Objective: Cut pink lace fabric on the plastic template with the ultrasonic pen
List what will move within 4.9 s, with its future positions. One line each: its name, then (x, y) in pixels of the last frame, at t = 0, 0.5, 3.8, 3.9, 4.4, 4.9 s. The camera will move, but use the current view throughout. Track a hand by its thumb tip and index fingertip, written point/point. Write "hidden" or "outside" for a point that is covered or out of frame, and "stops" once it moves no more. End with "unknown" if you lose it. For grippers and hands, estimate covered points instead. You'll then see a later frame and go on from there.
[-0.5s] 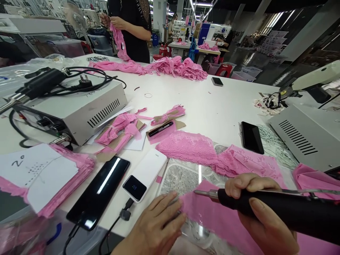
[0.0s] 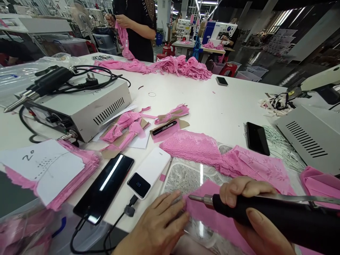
black ultrasonic pen with metal tip: (279, 217) (298, 214) outside outside outside hidden
right hand: (249, 205)/(246, 197) (260, 200)/(257, 195) outside outside outside unknown

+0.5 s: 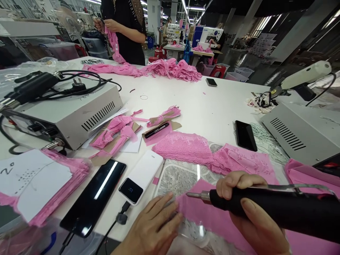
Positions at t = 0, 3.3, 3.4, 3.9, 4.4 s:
black ultrasonic pen with metal tip: (276, 208) outside outside outside hidden
right hand: (244, 197)/(242, 192) outside outside outside outside

